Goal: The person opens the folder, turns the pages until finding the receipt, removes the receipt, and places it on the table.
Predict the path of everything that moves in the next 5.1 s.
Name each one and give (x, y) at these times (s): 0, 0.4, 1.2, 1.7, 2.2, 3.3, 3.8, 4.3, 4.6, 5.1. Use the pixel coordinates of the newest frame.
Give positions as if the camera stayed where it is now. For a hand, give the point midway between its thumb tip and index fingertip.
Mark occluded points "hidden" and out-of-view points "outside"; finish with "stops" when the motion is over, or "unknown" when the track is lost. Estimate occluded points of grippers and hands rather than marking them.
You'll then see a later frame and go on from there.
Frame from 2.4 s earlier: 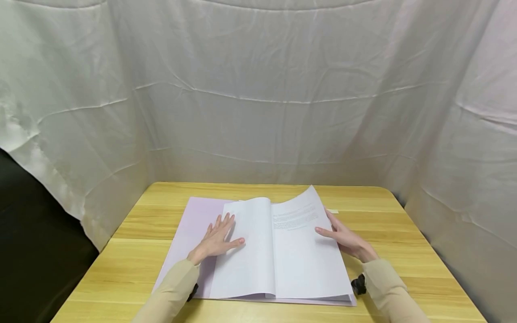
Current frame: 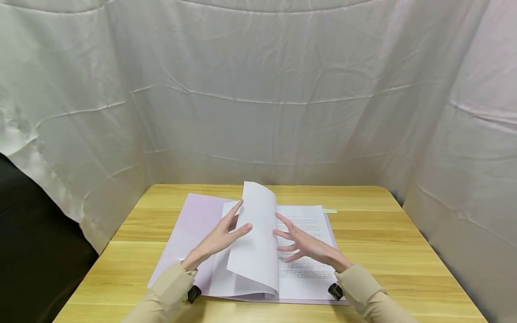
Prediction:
white printed page: (257, 238) (248, 239) (244, 238) (242, 242) (242, 246) stops
white printed page: (307, 260) (307, 260) (307, 260) (307, 260) (307, 260) (307, 260) (307, 260) (300, 242) stops
left hand: (248, 212) (240, 205) (234, 213) (229, 219) (227, 224) (230, 227) (233, 228) stops
right hand: (282, 218) (276, 219) (288, 213) (295, 208) (305, 204) (314, 207) (315, 206) (320, 206) (319, 207) (315, 206)

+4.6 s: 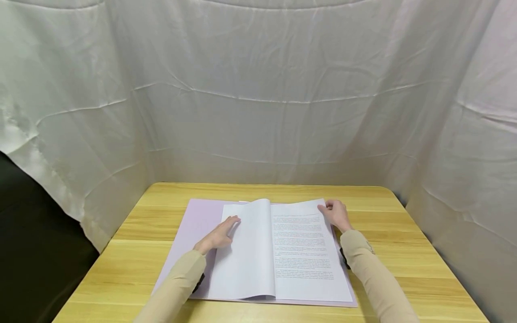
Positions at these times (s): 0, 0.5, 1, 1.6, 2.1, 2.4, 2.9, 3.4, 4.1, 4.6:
white printed page: (305, 249) (305, 248) (304, 248) (304, 246) (302, 244) (300, 243) (295, 242) (284, 240) (263, 238) (255, 239)
left hand: (235, 229) (237, 226) (240, 223) (239, 226) (239, 225) (241, 225) (245, 226) (250, 223) (254, 213) (246, 217)
right hand: (322, 208) (317, 207) (316, 207) (316, 212) (315, 215) (314, 216) (308, 215) (300, 217) (290, 221) (288, 226)

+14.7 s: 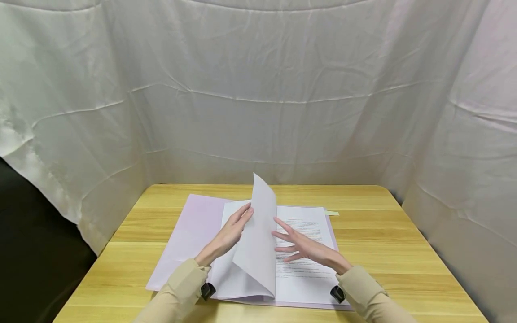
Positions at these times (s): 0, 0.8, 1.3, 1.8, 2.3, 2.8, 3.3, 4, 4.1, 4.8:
white printed page: (258, 239) (254, 239) (251, 241) (246, 245) (244, 248) stops
left hand: (254, 207) (243, 217) (240, 220) (232, 221) (229, 224) (228, 226) (228, 228) (232, 231) stops
right hand: (282, 222) (288, 222) (295, 219) (305, 214) (312, 214) (315, 215) (319, 211) stops

